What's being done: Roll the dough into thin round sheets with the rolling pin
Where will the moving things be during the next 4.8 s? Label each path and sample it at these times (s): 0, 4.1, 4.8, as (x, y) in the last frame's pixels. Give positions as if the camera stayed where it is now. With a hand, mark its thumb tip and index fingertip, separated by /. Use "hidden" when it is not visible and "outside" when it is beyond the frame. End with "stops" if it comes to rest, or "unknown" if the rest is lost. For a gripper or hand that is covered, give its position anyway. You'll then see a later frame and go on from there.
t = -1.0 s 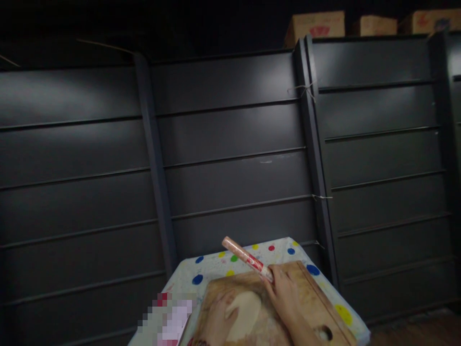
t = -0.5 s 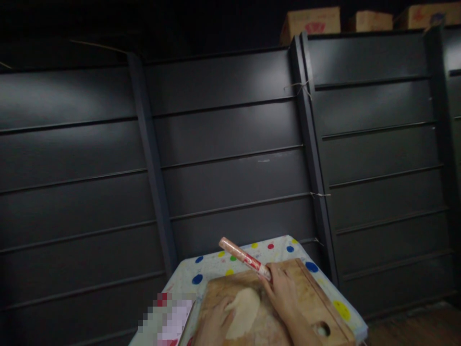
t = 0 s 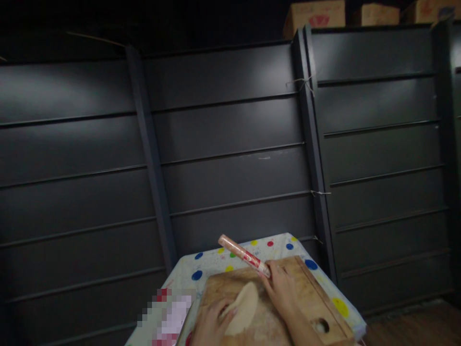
wooden rolling pin with red label: (249, 259) (242, 305) (242, 321)
flat piece of dough: (243, 308) (236, 317) (236, 317)
left hand: (234, 309)/(237, 308) (225, 293)/(235, 286) (222, 316)/(230, 295)
right hand: (262, 274)/(263, 269) (264, 298)/(257, 288) (261, 325)/(255, 302)

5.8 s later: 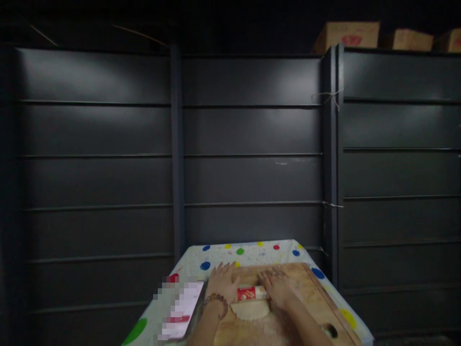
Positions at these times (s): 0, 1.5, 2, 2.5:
right hand: (266, 281)/(261, 277) (263, 284)/(260, 278) (266, 286)/(260, 279) (265, 272)/(265, 275)

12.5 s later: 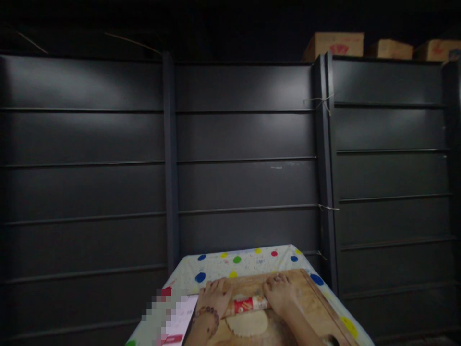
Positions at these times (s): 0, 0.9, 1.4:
left hand: (232, 298)/(230, 290) (227, 303)/(234, 290) (228, 309)/(233, 297)
right hand: (271, 290)/(265, 289) (274, 299)/(269, 295) (276, 302)/(268, 296)

